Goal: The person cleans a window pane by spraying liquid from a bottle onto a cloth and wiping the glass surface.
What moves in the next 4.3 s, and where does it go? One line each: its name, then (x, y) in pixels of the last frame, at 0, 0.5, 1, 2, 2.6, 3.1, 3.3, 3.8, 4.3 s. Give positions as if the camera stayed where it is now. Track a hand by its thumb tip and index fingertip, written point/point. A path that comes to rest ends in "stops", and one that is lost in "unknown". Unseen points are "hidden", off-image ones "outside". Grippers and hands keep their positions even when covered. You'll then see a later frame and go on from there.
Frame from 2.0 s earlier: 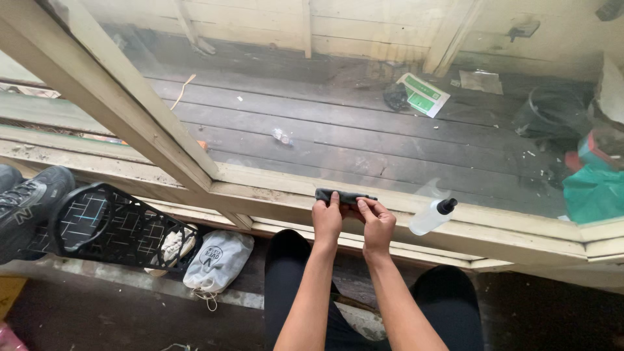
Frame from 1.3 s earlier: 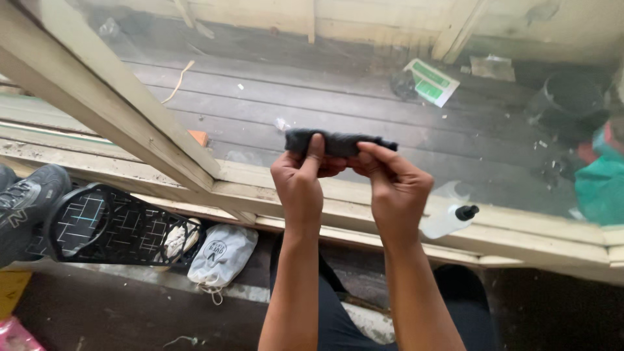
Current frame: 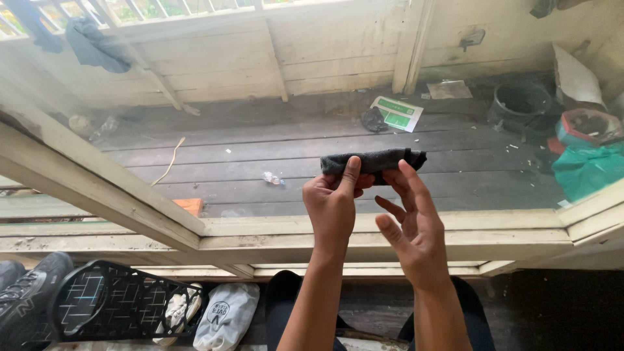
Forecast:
folded black cloth: (372, 162) (353, 195) (344, 217) (307, 141) (303, 214) (315, 136) (316, 214) (355, 135) (325, 213)
left hand: (354, 160)/(363, 170) (336, 195)/(346, 198) (332, 219)/(344, 224) (247, 224)/(213, 228) (227, 222)/(199, 227) (228, 223)/(200, 227) (228, 222)/(200, 228) stops
right hand: (379, 212)/(400, 164) (364, 215)/(368, 192) (344, 228)/(345, 212) (291, 164)/(274, 155) (308, 236)/(281, 230) (302, 178)/(279, 158) (321, 233)/(297, 226) (361, 163)/(329, 160) (331, 237)/(304, 226)

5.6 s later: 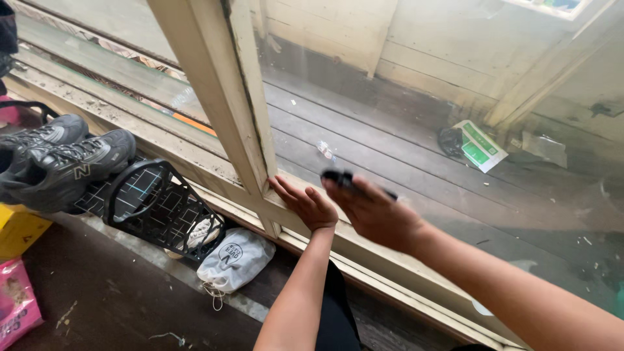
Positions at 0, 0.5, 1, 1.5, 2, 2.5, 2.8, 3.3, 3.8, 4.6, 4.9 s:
folded black cloth: (357, 184) (405, 126) (385, 201) (341, 154) (374, 190) (496, 241) (500, 266) (428, 252) (360, 219) (306, 154) (320, 189)
left hand: (309, 186)/(275, 176) (308, 188)/(275, 176) (308, 186)/(275, 175) (311, 186)/(278, 175) (314, 188)/(281, 176) (306, 190)/(273, 179) (305, 189)/(273, 179) (309, 191)/(277, 180) (308, 190)/(275, 180) (307, 193)/(275, 181) (304, 212)/(292, 194)
right hand: (348, 211)/(329, 186) (374, 173)/(359, 145) (390, 229)/(361, 209) (331, 186)/(313, 158) (368, 215)/(348, 193) (455, 246)/(478, 233) (457, 265)/(496, 260) (390, 271)/(411, 249) (356, 243)/(342, 220) (304, 188)/(285, 157) (325, 217)/(304, 194)

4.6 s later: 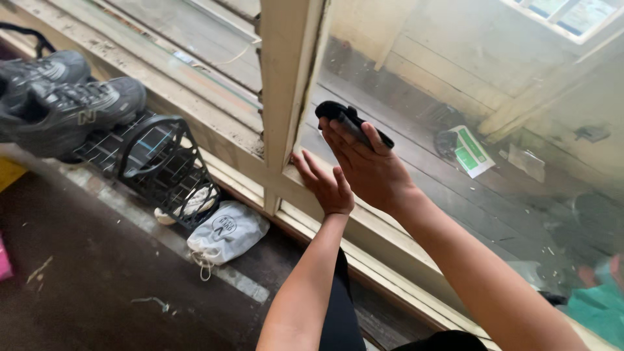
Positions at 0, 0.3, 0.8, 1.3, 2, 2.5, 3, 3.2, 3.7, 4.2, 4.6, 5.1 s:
folded black cloth: (353, 124) (353, 164) (572, 281) outside (501, 308) (490, 306) (496, 314) (503, 314) (515, 323) (518, 313) (500, 244) (451, 167)
clear spray bottle with black nozzle: (539, 297) (539, 297) (539, 297) (504, 286) (354, 212) (361, 198) (354, 221) (378, 233) (428, 252) (427, 251) (446, 262) (446, 262)
left hand: (338, 167)/(304, 150) (331, 186)/(319, 167) (480, 271)/(484, 245) (502, 291)/(521, 269) (369, 207)/(341, 175) (376, 200)/(356, 166) (369, 225)/(356, 192) (395, 242)/(387, 207) (443, 261)/(436, 235) (451, 276)/(435, 232) (427, 272)/(433, 263) (435, 209)/(440, 183)
right hand: (343, 160)/(331, 124) (353, 193)/(335, 167) (541, 305)/(568, 287) outside (495, 322)/(540, 293) (485, 320)/(525, 291) (491, 326)/(532, 298) (497, 328)/(542, 303) (508, 333)/(553, 312) (504, 331)/(546, 313) (480, 273)/(504, 273) (436, 211)/(426, 190)

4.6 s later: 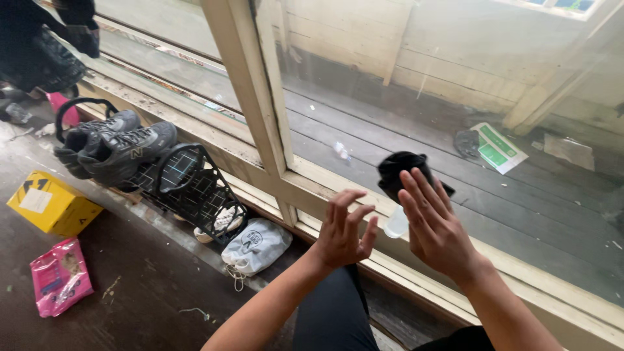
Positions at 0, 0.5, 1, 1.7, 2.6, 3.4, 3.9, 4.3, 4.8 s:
folded black cloth: (409, 176) (369, 127) (355, 118) (334, 182) (339, 175) (367, 165) (396, 122) (372, 191) (368, 131)
left hand: (373, 216)/(368, 203) (368, 162)/(363, 140) (380, 130)/(349, 119) (336, 180)/(323, 176) (352, 180)/(321, 168) (390, 187)/(374, 164) (411, 156)/(406, 128) (380, 210)/(382, 194) (388, 160)/(377, 132)
right hand: (410, 209)/(402, 191) (370, 165)/(348, 143) (437, 173)/(426, 159) (431, 184)/(423, 171) (429, 182)/(419, 168) (429, 168)/(418, 150) (431, 164)/(413, 158) (426, 174)/(414, 153) (426, 174)/(414, 153)

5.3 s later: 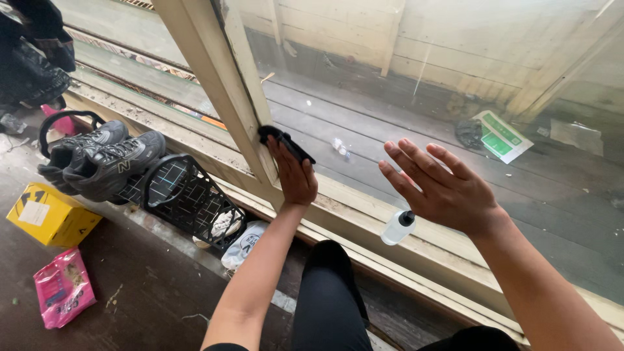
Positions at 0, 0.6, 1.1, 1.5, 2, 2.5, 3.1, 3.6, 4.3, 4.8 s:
folded black cloth: (286, 144) (298, 163) (345, 153) (360, 163) (365, 198) (352, 157) (289, 144) (301, 180) (359, 191) (359, 130)
left hand: (306, 160)/(280, 142) (307, 162)/(279, 158) (366, 178)/(355, 153) (376, 189)/(375, 164) (370, 216)/(379, 202) (367, 179)/(366, 157) (318, 165)/(290, 142) (320, 182)/(288, 172) (365, 216)/(374, 198) (372, 161)/(367, 131)
right hand: (394, 181)/(379, 160) (396, 176)/(383, 160) (402, 168)/(381, 164) (392, 173)/(375, 164) (389, 173)/(374, 160) (393, 174)/(382, 164) (406, 192)/(403, 182) (392, 176)/(388, 165) (404, 169)/(395, 151) (402, 169)/(394, 157)

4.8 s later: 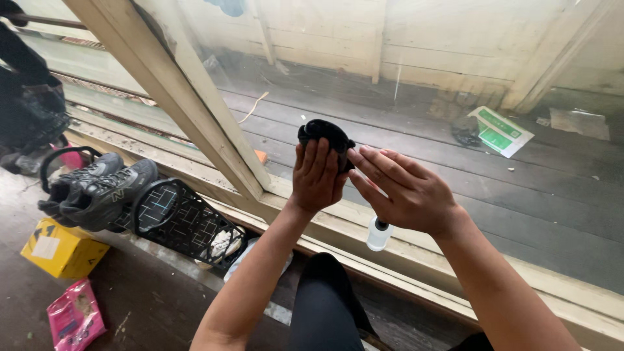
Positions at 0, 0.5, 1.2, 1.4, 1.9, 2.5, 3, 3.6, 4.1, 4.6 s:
folded black cloth: (326, 143) (258, 159) (314, 165) (334, 150) (344, 198) (296, 182) (272, 194) (350, 203) (346, 185) (356, 200)
left hand: (343, 172)/(333, 144) (277, 173)/(252, 158) (342, 184)/(314, 157) (359, 180)/(347, 150) (350, 215)/(357, 204) (316, 199)/(298, 182) (286, 194)/(261, 184) (358, 228)/(361, 208) (353, 205)/(356, 187) (360, 227)/(360, 202)
right hand: (360, 180)/(352, 169) (356, 183)/(355, 177) (362, 187)/(350, 176) (369, 185)/(344, 172) (355, 183)/(343, 168) (361, 189)/(356, 176) (370, 197)/(363, 183) (380, 199)/(358, 182) (373, 233)/(373, 214) (364, 228)/(382, 204)

